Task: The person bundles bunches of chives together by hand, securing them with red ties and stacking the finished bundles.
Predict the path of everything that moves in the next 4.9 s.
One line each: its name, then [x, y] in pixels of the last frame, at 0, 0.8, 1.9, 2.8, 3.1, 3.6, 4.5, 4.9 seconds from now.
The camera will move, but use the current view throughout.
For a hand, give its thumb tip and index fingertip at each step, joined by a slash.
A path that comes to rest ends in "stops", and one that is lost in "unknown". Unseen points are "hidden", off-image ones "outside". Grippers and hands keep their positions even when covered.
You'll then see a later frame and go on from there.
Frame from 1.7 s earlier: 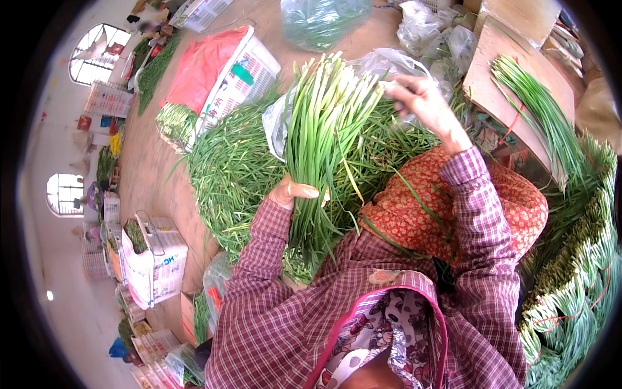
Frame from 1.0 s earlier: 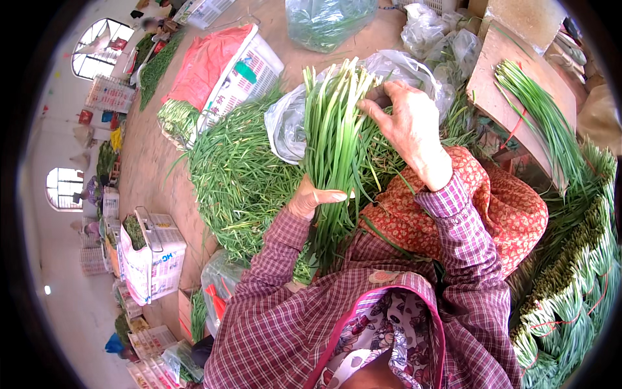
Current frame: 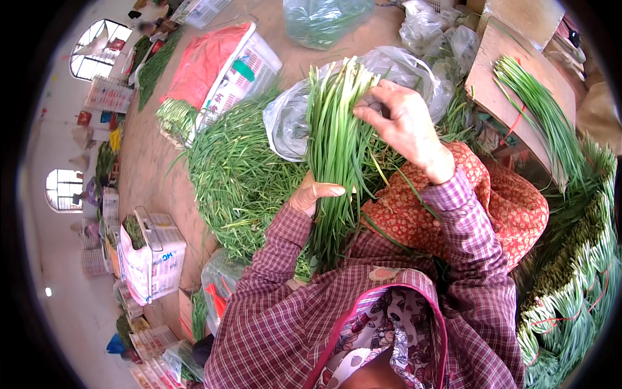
bunch of green chives: [336, 151] [336, 151] [319, 146] [322, 143] [359, 145] [361, 145] [342, 134] [337, 131]
left hand: [339, 190]/[349, 174] [334, 195]/[357, 181] [315, 191]/[330, 183] [320, 188]/[332, 169] [374, 185]/[362, 153] [368, 202]/[371, 169] [331, 184]/[328, 149] [328, 177]/[315, 138]
right hand: [363, 111]/[366, 98] [358, 128]/[372, 124] [436, 112]/[457, 102] [412, 116]/[430, 88] [370, 126]/[376, 106] [378, 128]/[377, 109] [419, 72]/[418, 69] [399, 90]/[418, 70]

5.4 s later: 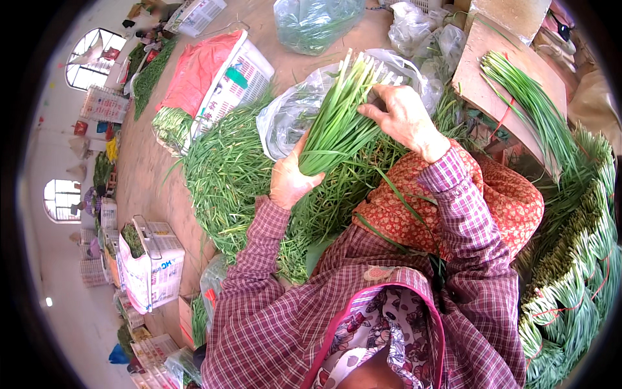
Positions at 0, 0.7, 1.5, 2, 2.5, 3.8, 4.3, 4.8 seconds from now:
bunch of green chives: [333, 131] [314, 131] [315, 129] [309, 132] [317, 133] [313, 127] [314, 121] [314, 120]
left hand: [323, 173]/[307, 127] [295, 174]/[284, 136] [290, 170]/[285, 125] [274, 169]/[282, 123] [271, 169]/[291, 124] [267, 159]/[286, 115] [279, 152]/[281, 114] [292, 155]/[281, 117]
right hand: [362, 110]/[375, 102] [473, 77]/[484, 70] [397, 94]/[404, 94] [362, 98]/[385, 88] [390, 80]/[404, 73] [360, 100]/[375, 93] [430, 82]/[437, 84] [394, 86]/[404, 85]

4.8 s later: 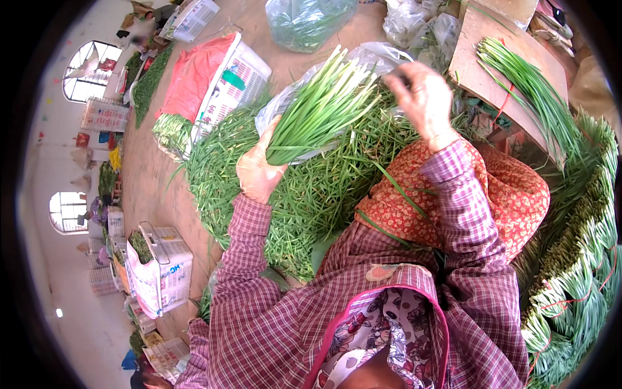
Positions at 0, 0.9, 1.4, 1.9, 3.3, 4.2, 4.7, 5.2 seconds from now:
bunch of green chives: [309, 119] [310, 113] [312, 113] [318, 118] [316, 116] [318, 119] [324, 124] [328, 134]
left hand: [290, 155]/[276, 118] [291, 154]/[274, 119] [290, 156]/[273, 120] [292, 155]/[281, 118] [293, 157]/[280, 119] [299, 158]/[283, 121] [309, 170]/[305, 141] [307, 185]/[307, 159]
right hand: [388, 78]/[398, 77] [418, 68]/[427, 64] [408, 73]/[417, 72] [365, 109]/[383, 90] [363, 114]/[365, 92] [360, 118]/[355, 99] [373, 98]/[376, 92] [424, 79]/[428, 75]

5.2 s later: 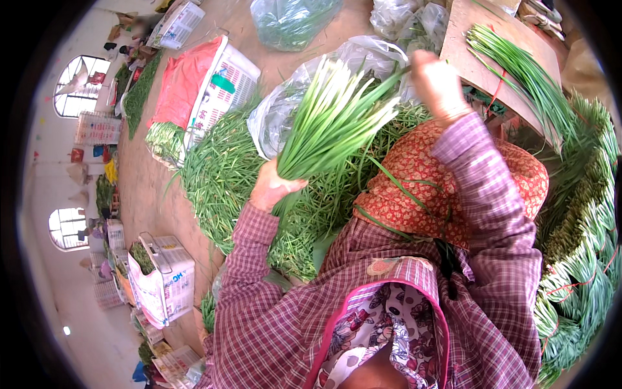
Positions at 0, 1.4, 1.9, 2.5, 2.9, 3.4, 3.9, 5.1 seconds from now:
bunch of green chives: [321, 131] [317, 139] [317, 135] [321, 136] [294, 141] [293, 140] [289, 143] [421, 151]
left hand: [303, 184]/[301, 158] [303, 183]/[300, 157] [307, 177]/[300, 154] [308, 180]/[302, 152] [293, 191]/[291, 160] [295, 191]/[298, 164] [292, 194]/[300, 179] [326, 165]/[328, 128]
right hand: [415, 69]/[418, 66] [334, 80]/[353, 56] [339, 85]/[348, 62] [344, 82]/[348, 72] [433, 40]/[417, 32] [341, 99]/[355, 87] [397, 52]/[407, 48] [444, 59]/[399, 54]

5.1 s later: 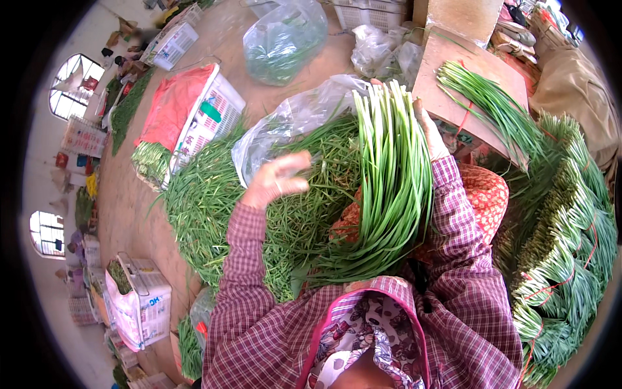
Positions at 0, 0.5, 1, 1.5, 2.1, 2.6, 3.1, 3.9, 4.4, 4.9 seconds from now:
bunch of green chives: [394, 180] [371, 175] [367, 179] [353, 146] [322, 130] [338, 128] [339, 140] [247, 116] [252, 107] [263, 117]
left hand: [309, 193]/[311, 160] [368, 130]/[361, 103] [356, 121]/[359, 107] [237, 89]/[240, 90] [238, 78]/[238, 63] [298, 68]/[319, 47] [310, 67]/[322, 51] [165, 67]/[169, 63] [191, 59]/[188, 49] [234, 68]/[228, 53]
right hand: [415, 98]/[377, 94] [354, 115]/[352, 98] [356, 104]/[350, 101] [436, 49]/[424, 51] [323, 29]/[323, 31] [288, 35]/[290, 21] [293, 53]/[275, 11] [368, 124]/[369, 115] [323, 112]/[330, 106] outside

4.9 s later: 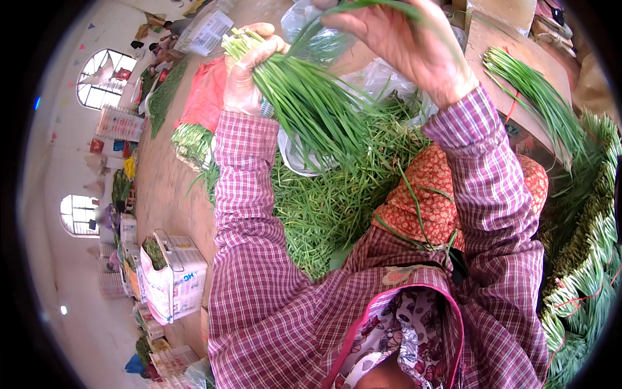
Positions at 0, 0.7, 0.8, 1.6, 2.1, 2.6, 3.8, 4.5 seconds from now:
bunch of green chives: [303, 97] [296, 106] [296, 103] [351, 122] [415, 183] [412, 173] stops
left hand: [270, 48]/[261, 34] [238, 58]/[233, 43] [241, 57]/[237, 42] [381, 98]/[379, 82] [485, 245]/[482, 240] [481, 249]/[481, 244] [473, 261]/[469, 253] [476, 259]/[481, 249]
right hand: outside [382, 104]/[394, 80] [364, 111]/[376, 83] [523, 12]/[509, 12] [466, 62]/[455, 64] [423, 90]/[428, 78] [423, 107]/[427, 103] [398, 123]/[411, 126]

